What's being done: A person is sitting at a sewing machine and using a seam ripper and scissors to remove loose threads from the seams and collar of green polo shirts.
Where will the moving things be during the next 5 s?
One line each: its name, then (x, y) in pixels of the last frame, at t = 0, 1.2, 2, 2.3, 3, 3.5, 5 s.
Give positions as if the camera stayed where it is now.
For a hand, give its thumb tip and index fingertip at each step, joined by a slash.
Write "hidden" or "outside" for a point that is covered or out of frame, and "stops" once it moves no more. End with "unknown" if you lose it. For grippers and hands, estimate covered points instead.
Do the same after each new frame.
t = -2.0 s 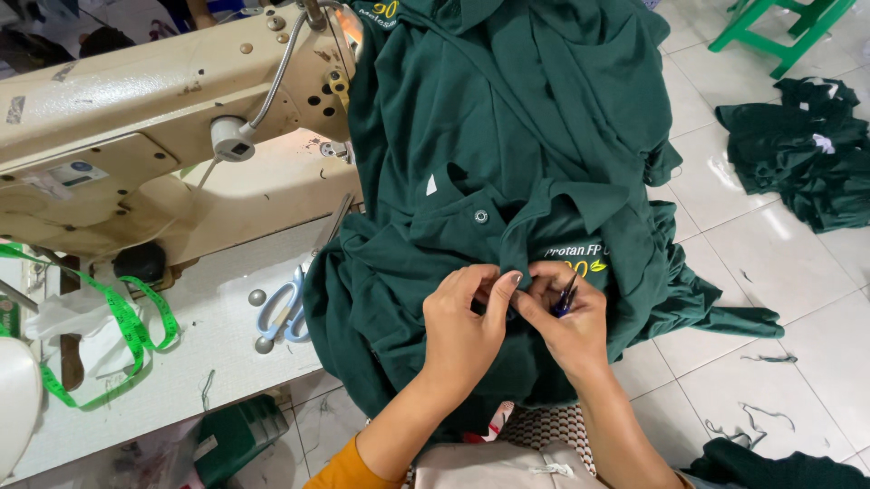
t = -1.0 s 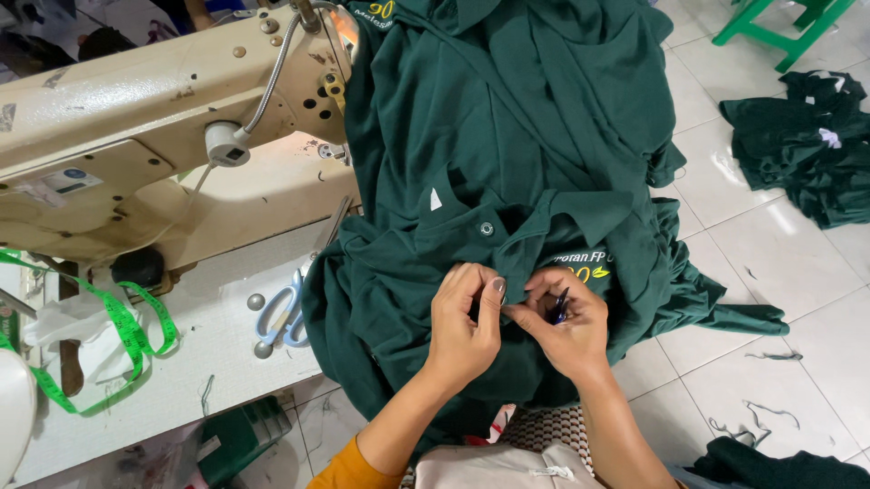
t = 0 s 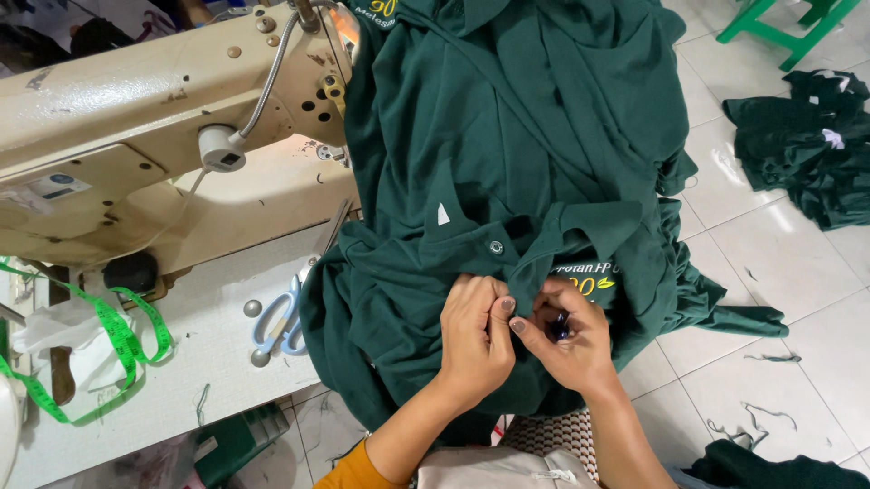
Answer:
dark blue thread snips: (560, 326) (561, 334) (591, 233) (571, 263) (550, 276) (572, 283) (568, 293)
left hand: (504, 298)/(512, 322) (502, 307)/(506, 324) (493, 250)/(489, 226) (492, 235)/(490, 221) (508, 256)/(514, 251) (503, 260)/(505, 253) (513, 264)/(489, 276)
right hand: (520, 320)/(538, 308) (519, 339)/(532, 305) (522, 217)/(565, 230) (542, 239)/(547, 249) (535, 250)/(534, 257) (539, 266)/(535, 266) (531, 289)/(565, 275)

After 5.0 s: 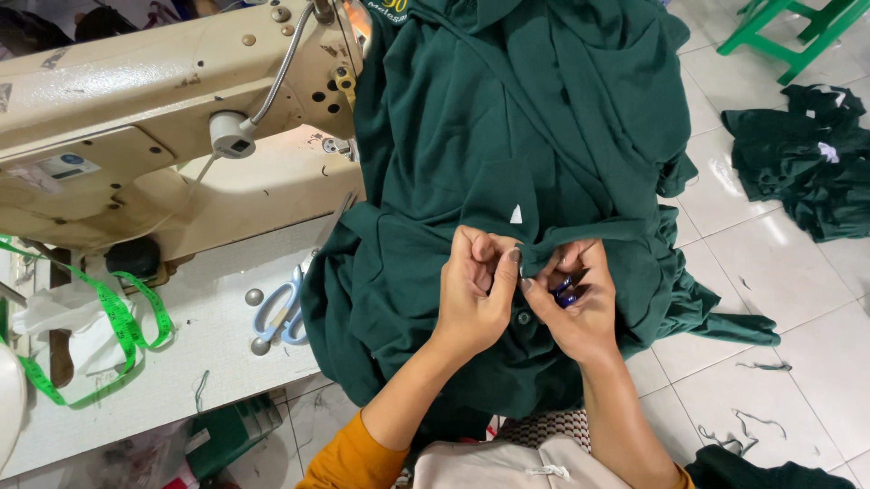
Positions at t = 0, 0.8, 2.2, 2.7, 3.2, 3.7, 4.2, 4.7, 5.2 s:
dark blue thread snips: (565, 289) (575, 286) (559, 306) (560, 307) (552, 312) (565, 310) (566, 306) (568, 305) (572, 297)
left hand: (514, 258)/(490, 269) (516, 261)/(501, 260) (516, 278)/(513, 292) (514, 271)/(514, 291) (513, 278)/(504, 277) (517, 268)/(520, 276) (522, 274)/(522, 271) (517, 272)/(520, 282) (516, 270)/(517, 284)
right hand: (530, 284)/(563, 271) (545, 285)/(546, 284) (527, 296)/(542, 289) (528, 295)/(530, 278) (523, 291)/(539, 295) (531, 292)/(545, 290) (531, 294)/(545, 283) (531, 300)/(544, 292) (531, 290)/(538, 295)

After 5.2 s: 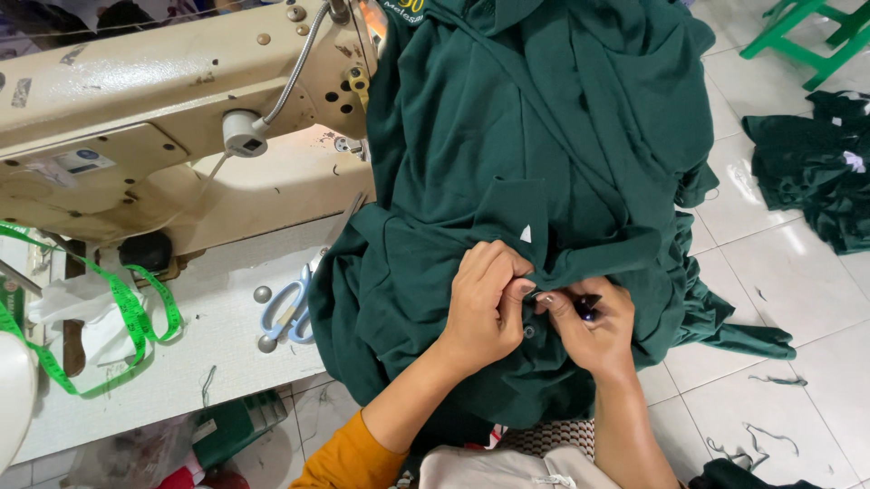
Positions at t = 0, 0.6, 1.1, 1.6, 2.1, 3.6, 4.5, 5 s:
dark blue thread snips: (586, 307) (592, 234) (544, 247) (535, 244) (509, 248) (768, 413) (729, 419) (725, 422)
small white sticker: (526, 234) (500, 219) (480, 208) (473, 204) hidden hidden hidden hidden
left hand: (530, 279)/(531, 293) (519, 200)/(513, 178) (486, 202)/(478, 185) (489, 206)/(475, 190) (487, 202)/(476, 187) (418, 239)/(414, 229) (314, 318)/(314, 314) (343, 274)/(349, 277)
right hand: (544, 298)/(551, 304) (543, 213)/(547, 204) (503, 208)/(503, 212) (498, 205)/(496, 212) (508, 207)/(500, 221) (710, 394)/(713, 379) (698, 429)/(714, 437) (708, 415)/(706, 431)

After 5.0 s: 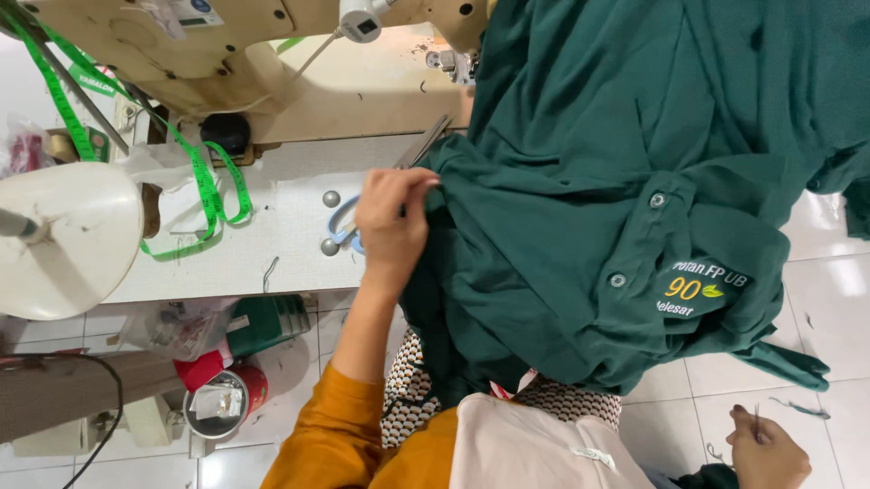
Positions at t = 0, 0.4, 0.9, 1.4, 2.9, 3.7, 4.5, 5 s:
green polo shirt: (585, 265) (578, 260) (573, 262) (570, 267) (608, 205) (606, 239) (574, 240) (584, 248)
dark blue thread snips: (757, 427) (782, 403) (745, 389) outside outside (678, 304) (584, 334) (534, 350)
left hand: (427, 185)/(433, 188) (253, 239)/(255, 251) (440, 193)/(446, 216) (396, 281)/(374, 297) (485, 252)/(472, 207) (461, 330)/(445, 259) (414, 309)/(403, 263) (461, 319)/(466, 312)
right hand: (741, 416)/(734, 430) (774, 395)/(747, 401) (740, 381)/(715, 390) (844, 335)/(863, 335) outside (622, 249)/(645, 217) (578, 437)/(568, 429) (482, 349)/(504, 319)

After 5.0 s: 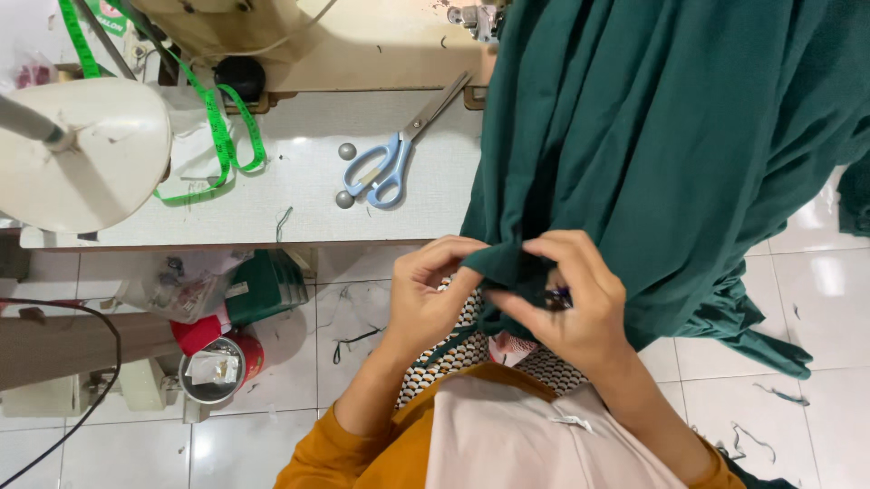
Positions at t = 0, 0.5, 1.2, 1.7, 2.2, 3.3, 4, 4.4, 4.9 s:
green polo shirt: (612, 197) (601, 186) (609, 194) (620, 193) (609, 184) (601, 194) (622, 186) (609, 179) (571, 201)
dark blue thread snips: (557, 295) (613, 261) (602, 268) (617, 281) (599, 283) (599, 289) (617, 298) (601, 286) (337, 161)
left hand: (484, 267)/(489, 259) (465, 249)/(485, 263) (401, 241)/(487, 208) (425, 216)/(481, 204) (443, 225)/(486, 214) (418, 241)/(473, 244) (453, 218)/(505, 217) (479, 242)/(505, 215) (516, 266)/(501, 254)
right hand: (505, 294)/(529, 264) (596, 257)/(573, 276) (599, 256)/(570, 244) (590, 291)/(549, 240) (586, 290)/(538, 227) (556, 304)/(552, 299) (625, 266)/(606, 238) (599, 267)/(586, 252) (372, 180)/(343, 163)

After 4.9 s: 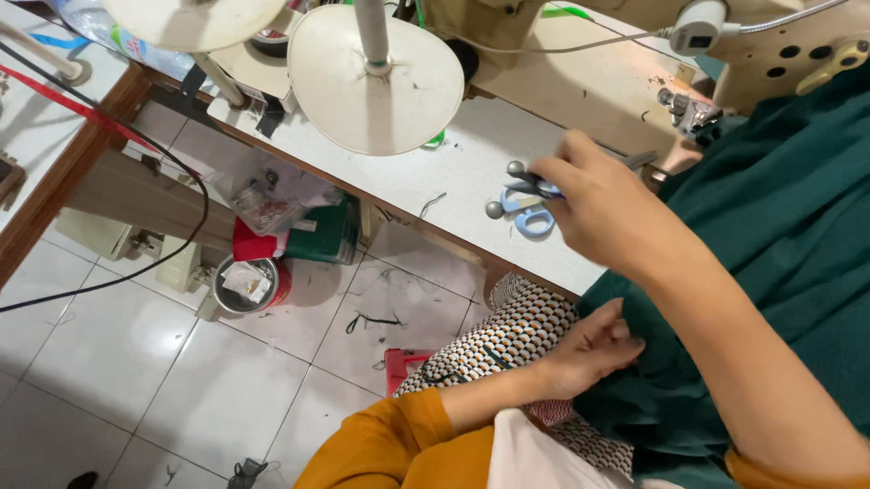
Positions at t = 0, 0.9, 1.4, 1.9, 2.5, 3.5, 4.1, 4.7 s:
green polo shirt: (727, 319) (779, 322) (773, 320) (835, 330) outside (828, 359) (833, 352) (866, 359)
dark blue thread snips: (537, 183) (512, 159) stops
scissors with light blue handles: (541, 209) (578, 180) (582, 182) outside (737, 442) outside outside (836, 480)
left hand: (640, 351)/(628, 332) (617, 359)/(629, 341) (609, 351)/(624, 342) (727, 358)/(744, 290) (719, 325)/(737, 285) outside (839, 410)/(868, 339) (857, 388)/(848, 396)
right hand: (557, 213)/(538, 187) (526, 204)/(557, 216) (578, 213)/(592, 214) outside outside/(717, 480) (816, 487)/(857, 481) (786, 445)/(820, 471) (752, 469)/(787, 484)

